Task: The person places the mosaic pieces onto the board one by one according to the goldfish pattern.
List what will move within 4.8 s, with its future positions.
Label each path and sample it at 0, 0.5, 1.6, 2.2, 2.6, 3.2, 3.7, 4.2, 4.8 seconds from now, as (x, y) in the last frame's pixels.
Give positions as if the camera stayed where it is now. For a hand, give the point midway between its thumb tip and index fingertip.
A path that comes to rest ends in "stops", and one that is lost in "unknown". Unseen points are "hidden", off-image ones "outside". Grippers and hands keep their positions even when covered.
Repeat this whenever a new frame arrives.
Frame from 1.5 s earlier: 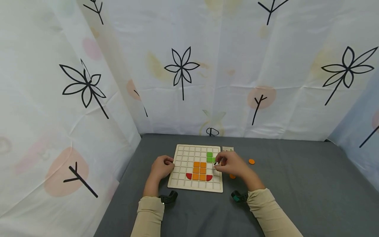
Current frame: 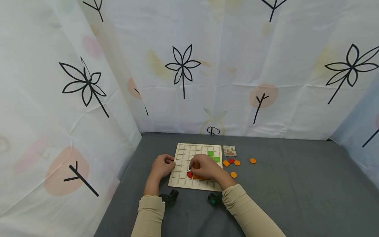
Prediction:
orange square tile: (226, 163) (226, 163) (226, 163) (225, 164) (213, 162) (193, 163) stops
right hand: (189, 170) (193, 168) (225, 165) (224, 165) (210, 164) (191, 165) (189, 165) (189, 165) (199, 162)

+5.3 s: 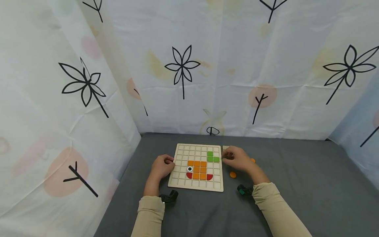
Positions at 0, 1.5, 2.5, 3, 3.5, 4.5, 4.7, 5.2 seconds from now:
red quarter-circle tile: hidden (227, 161) (211, 161) (206, 163) (202, 162) stops
right hand: (222, 159) (226, 163) (209, 165) (204, 164) (200, 164) stops

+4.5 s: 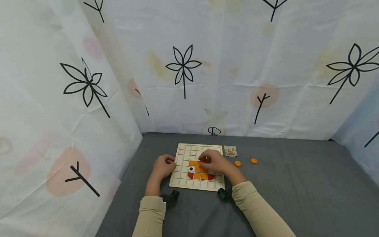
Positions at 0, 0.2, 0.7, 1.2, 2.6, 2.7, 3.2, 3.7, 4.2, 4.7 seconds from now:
red quarter-circle tile: (202, 161) (203, 160) (202, 160) (201, 161) (193, 158) stops
right hand: (198, 163) (198, 161) (200, 162) (198, 163) (191, 159) (190, 159) (192, 158) (191, 159) (198, 156) (226, 153)

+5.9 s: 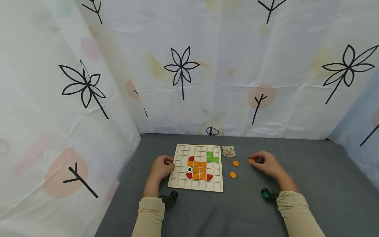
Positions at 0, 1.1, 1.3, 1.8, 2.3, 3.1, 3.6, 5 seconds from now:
orange round tile: (252, 161) (229, 157) (214, 159) (186, 172) (183, 175) stops
right hand: (251, 162) (227, 158) (211, 162) (183, 174) (180, 177) (180, 177) (181, 176) (228, 176)

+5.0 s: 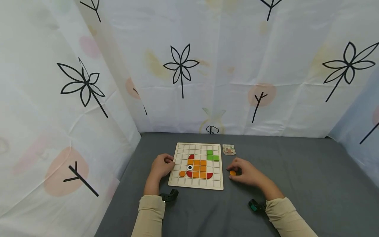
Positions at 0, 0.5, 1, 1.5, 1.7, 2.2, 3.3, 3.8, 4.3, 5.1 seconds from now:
orange round tile: (233, 173) (233, 174) (229, 171) (197, 167) (188, 167) (180, 167) stops
right hand: (228, 175) (230, 175) (226, 172) (194, 168) (185, 168) (177, 169) (176, 168) (202, 160) (231, 162) (233, 163)

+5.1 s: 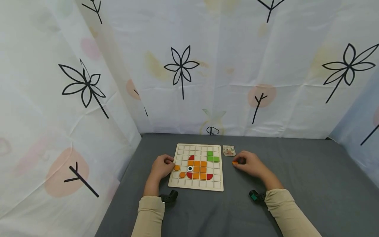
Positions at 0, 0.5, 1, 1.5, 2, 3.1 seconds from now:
orange round tile: (235, 163) (214, 154) (188, 157) (181, 157) stops
right hand: (234, 164) (212, 157) (184, 158) (177, 158) (177, 158) (204, 153)

